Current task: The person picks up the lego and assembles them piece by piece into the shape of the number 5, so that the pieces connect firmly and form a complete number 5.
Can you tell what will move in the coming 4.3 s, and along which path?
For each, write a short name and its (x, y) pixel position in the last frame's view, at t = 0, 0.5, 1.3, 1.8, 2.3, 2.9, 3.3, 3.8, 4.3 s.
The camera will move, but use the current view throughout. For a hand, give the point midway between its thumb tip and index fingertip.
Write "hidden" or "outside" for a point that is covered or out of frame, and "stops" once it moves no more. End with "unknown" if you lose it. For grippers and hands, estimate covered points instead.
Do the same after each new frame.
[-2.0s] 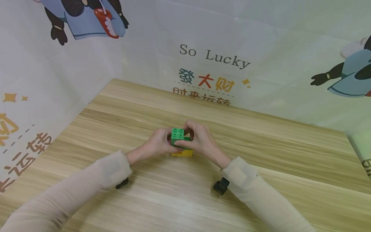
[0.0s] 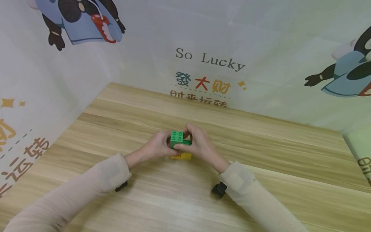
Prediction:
lime green flat lego brick: hidden hidden hidden (204, 149) (204, 149) (205, 148) (206, 147) (203, 131) (192, 132)
right hand: (175, 140) (176, 140) (178, 139) (192, 132) (198, 141) (200, 147) (200, 146) (196, 132) (187, 133)

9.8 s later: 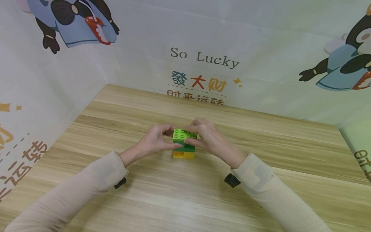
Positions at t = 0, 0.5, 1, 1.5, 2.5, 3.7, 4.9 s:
right hand: (179, 135) (180, 135) (179, 135) (180, 135) (180, 135) (186, 135) (190, 145)

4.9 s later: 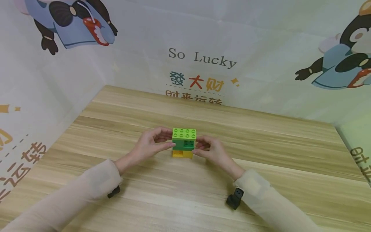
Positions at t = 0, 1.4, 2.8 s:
green and yellow lego assembly: (183, 148) (184, 137) hidden
lime green flat lego brick: (184, 133) (186, 118) hidden
left hand: (171, 138) (173, 125) unknown

